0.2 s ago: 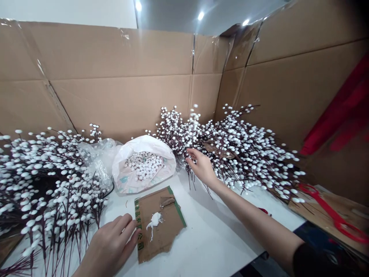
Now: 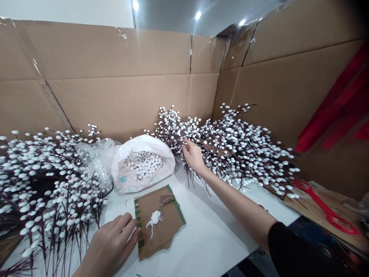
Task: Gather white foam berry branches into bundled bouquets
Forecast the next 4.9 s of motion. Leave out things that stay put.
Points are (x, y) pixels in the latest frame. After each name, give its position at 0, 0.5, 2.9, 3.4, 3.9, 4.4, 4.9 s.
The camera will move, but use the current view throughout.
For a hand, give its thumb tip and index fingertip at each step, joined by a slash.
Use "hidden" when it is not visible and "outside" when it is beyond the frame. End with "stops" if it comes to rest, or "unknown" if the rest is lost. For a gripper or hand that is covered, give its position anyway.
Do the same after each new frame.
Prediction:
bunch of white foam berry branches: hidden hidden (170, 128) (171, 124) (178, 111) (176, 117) (173, 114)
left hand: (135, 229)/(137, 230) (134, 226)/(138, 224) outside/(38, 262) unknown
right hand: (184, 146)/(181, 140) (177, 166)/(179, 147) (176, 140)/(178, 139) (173, 134)/(173, 134) (181, 130)/(182, 135) (181, 138)/(180, 141) (181, 143)/(181, 145)

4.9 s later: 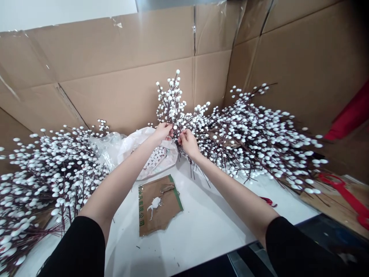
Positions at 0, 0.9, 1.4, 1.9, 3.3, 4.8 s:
bunch of white foam berry branches: (172, 104) (158, 83) (113, 125) (34, 198) (146, 210) (133, 202)
left hand: (177, 125)/(176, 125) (161, 116)/(164, 115) unknown
right hand: (181, 134)/(181, 136) (175, 128)/(175, 131) (178, 122)/(180, 126) (174, 146)/(181, 150) (132, 270)/outside outside/(120, 271)

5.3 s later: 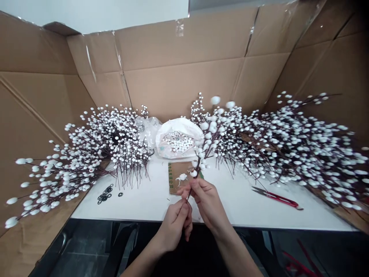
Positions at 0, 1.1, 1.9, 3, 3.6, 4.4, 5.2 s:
bunch of white foam berry branches: (206, 142) (201, 142) (194, 149) (165, 162) (187, 155) (203, 146) (210, 149)
left hand: (188, 203)/(189, 218) (143, 174)/(141, 174) (184, 190)/(186, 188) (184, 196)/(181, 209) (189, 197)/(192, 190) (125, 170)/(120, 171) (124, 168)/(121, 168)
right hand: (192, 179)/(188, 190) (190, 177)/(185, 177) (187, 186)/(181, 185) (184, 200)/(176, 207) (191, 190)/(187, 190) (201, 182)/(197, 187) (201, 183)/(198, 188)

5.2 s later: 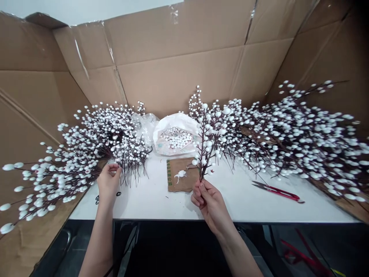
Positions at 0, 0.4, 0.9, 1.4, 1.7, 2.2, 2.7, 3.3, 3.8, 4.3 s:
bunch of white foam berry branches: (208, 145) (197, 145) (180, 150) (173, 155) (174, 155) (176, 157) (180, 159) (195, 153) (193, 152) (188, 150)
white foam berry branch: (120, 148) (142, 143) (167, 148) hidden hidden hidden hidden hidden hidden hidden
left hand: (120, 168)/(118, 168) (146, 173)/(141, 166) (179, 190)/(176, 187) (184, 193)/(178, 196) (182, 193)/(178, 191) (181, 194)/(178, 199) (184, 191)/(182, 199) (189, 207)/(191, 202) (190, 212)/(192, 206) (184, 208)/(183, 211)
right hand: (199, 181)/(197, 186) (190, 182)/(186, 187) (183, 187)/(180, 197) (182, 194)/(179, 205) (181, 196)/(179, 209) (181, 200)/(178, 210) (184, 198)/(181, 209) (192, 181)/(191, 183) (191, 182)/(189, 185) (188, 185)/(186, 192)

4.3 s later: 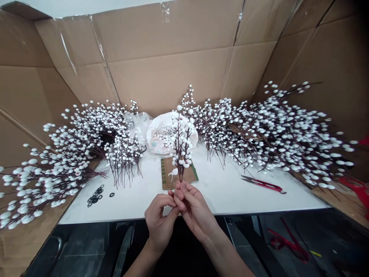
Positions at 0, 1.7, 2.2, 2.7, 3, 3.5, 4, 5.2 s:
bunch of white foam berry branches: (181, 148) (175, 153) (200, 142) (215, 141) (210, 141) (202, 142) (180, 151) (181, 155)
white foam berry sprigs: hidden hidden (119, 151) (123, 152) (119, 150) (128, 152) (158, 151) (157, 157)
left hand: (177, 204)/(176, 207) (178, 191)/(182, 195) (115, 167)/(115, 168) (127, 168)/(124, 172) (125, 168)/(123, 175) (143, 175)/(141, 180) (182, 194)/(182, 196) (181, 197)/(182, 199)
right hand: (181, 182)/(179, 189) (176, 195)/(173, 195) (193, 185)/(195, 197) (201, 177)/(202, 185) (199, 176)/(200, 186) (191, 178)/(190, 189) (183, 187)/(178, 195) (183, 193)/(177, 194)

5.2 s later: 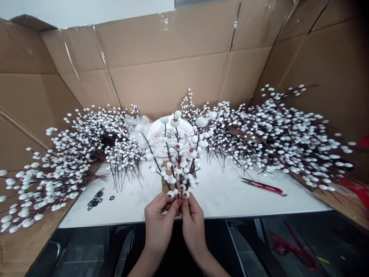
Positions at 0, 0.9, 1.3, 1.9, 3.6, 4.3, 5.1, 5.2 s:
bunch of white foam berry branches: (180, 158) (208, 158) (190, 167) (204, 155) (172, 163) (214, 144) (190, 148) (190, 149)
left hand: (180, 200)/(182, 202) (177, 201)/(176, 210) (180, 204)/(181, 216) (172, 194)/(175, 204) (179, 204)/(185, 208) (180, 199)/(182, 185) (190, 213)/(184, 206) (188, 212)/(184, 206)
right hand: (183, 195)/(176, 197) (190, 198)/(189, 213) (185, 208)/(188, 225) (190, 194)/(190, 209) (178, 210)/(179, 221) (191, 187)/(189, 196) (187, 186)/(189, 195) (187, 188)/(189, 197)

